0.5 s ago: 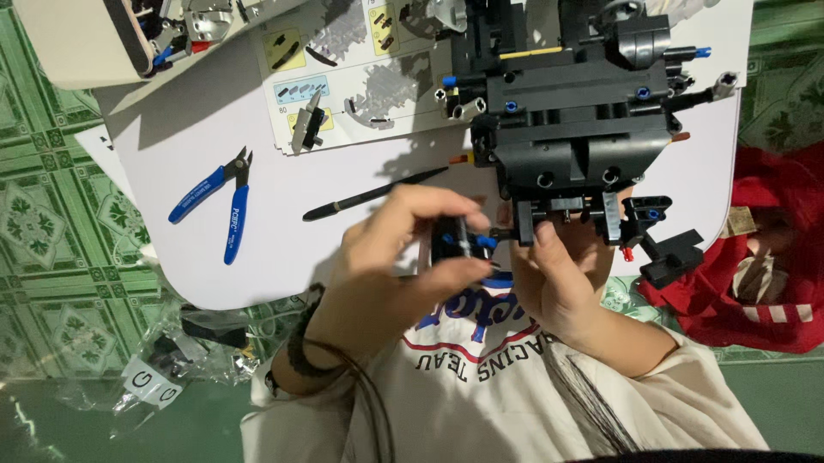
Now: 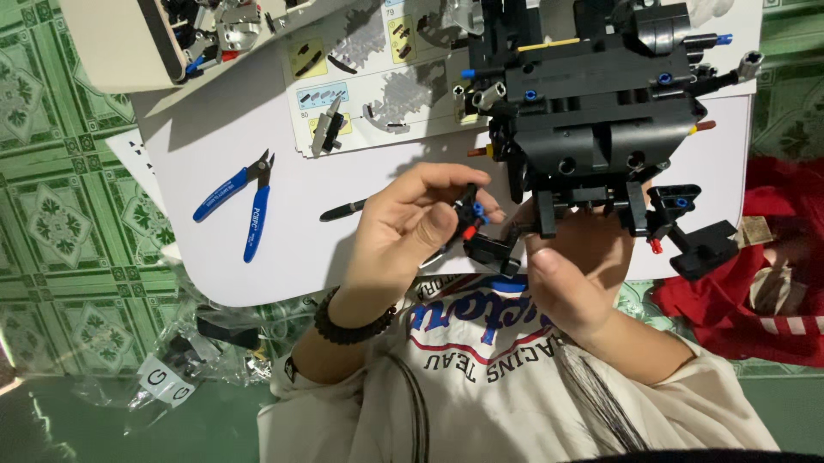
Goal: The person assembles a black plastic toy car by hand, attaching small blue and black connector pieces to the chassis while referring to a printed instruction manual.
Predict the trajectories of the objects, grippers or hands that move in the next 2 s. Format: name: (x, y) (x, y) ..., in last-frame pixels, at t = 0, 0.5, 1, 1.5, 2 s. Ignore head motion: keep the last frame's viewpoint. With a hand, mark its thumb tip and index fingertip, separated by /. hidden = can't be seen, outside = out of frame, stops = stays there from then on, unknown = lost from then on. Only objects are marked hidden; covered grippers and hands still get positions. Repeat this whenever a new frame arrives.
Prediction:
black toy car chassis: (597, 111) (598, 114) (575, 120) (571, 129) (572, 140)
small black connector assembly with blue and red pins: (482, 231) (493, 236) (515, 244) (516, 249) (512, 253)
left hand: (453, 210)/(483, 182) (471, 234)/(494, 190) (529, 280)/(514, 207) (541, 274)/(528, 218) (511, 270)/(511, 226)
right hand: (541, 252)/(587, 191) (529, 241)/(588, 181) (548, 236)/(627, 171) (546, 240)/(601, 177) (538, 239)/(614, 177)

